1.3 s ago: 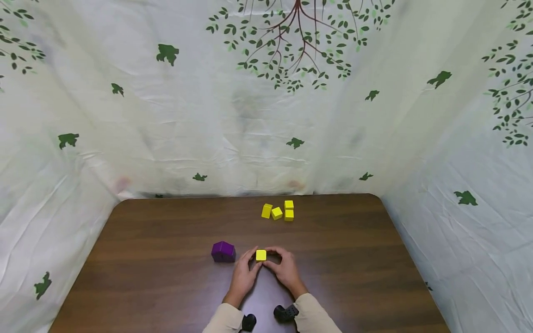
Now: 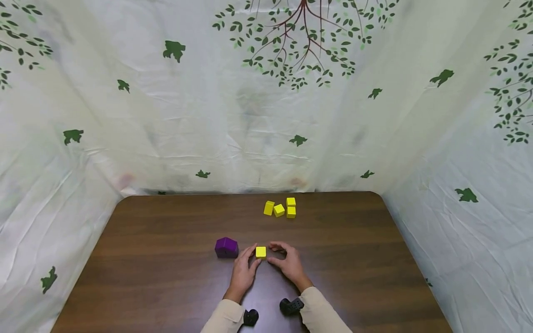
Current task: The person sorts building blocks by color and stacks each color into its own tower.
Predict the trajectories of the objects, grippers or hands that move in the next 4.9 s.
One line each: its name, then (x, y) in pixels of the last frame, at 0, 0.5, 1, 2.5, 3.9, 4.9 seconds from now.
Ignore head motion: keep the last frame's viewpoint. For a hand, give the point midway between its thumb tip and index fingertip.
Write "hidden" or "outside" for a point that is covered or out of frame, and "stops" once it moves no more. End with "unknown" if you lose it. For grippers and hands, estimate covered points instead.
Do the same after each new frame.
yellow cube block: (279, 210) (279, 210) (279, 210) (276, 214) (276, 244) (271, 250)
right hand: (261, 250) (275, 211) (271, 209) (268, 213) (269, 243) (264, 249)

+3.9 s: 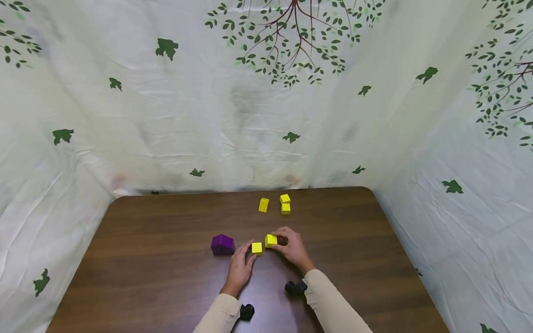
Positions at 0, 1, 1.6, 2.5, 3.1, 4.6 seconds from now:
yellow cube block: (286, 209) (286, 209) (286, 209) (285, 208) (285, 211) (280, 234)
right hand: (264, 240) (260, 246) (279, 234) (280, 209) (280, 211) (274, 234)

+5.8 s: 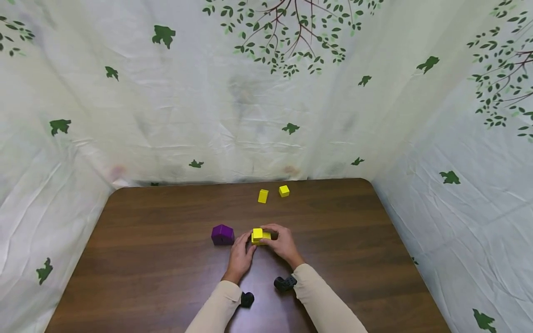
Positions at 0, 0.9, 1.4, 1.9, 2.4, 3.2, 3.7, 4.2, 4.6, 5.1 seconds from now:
yellow cube block: (284, 191) (284, 191) (284, 191) (284, 191) (284, 191) (282, 201) (280, 215) (279, 226) (279, 228) (275, 230)
right hand: (253, 233) (257, 233) (280, 215) (281, 195) (277, 192) (276, 201) (274, 215) (274, 226) (274, 227) (270, 230)

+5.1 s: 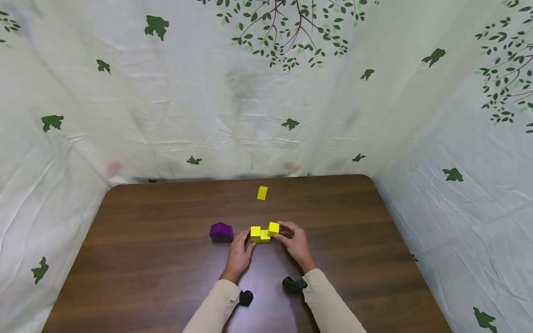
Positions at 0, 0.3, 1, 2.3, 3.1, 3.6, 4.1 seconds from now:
yellow cube block: (274, 228) (271, 231) (266, 232) stops
yellow triangular roof block: (262, 192) (262, 192) (262, 192) (262, 192) (261, 196) (268, 201) (273, 213)
right hand: (269, 228) (266, 230) (261, 231) (262, 194) (255, 195) (262, 201) (267, 213)

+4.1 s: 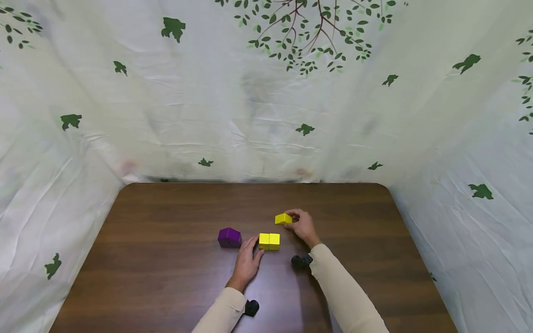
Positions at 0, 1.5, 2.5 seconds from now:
yellow triangular roof block: (283, 219) (291, 232) (276, 236)
right hand: (278, 219) (287, 232) (272, 234)

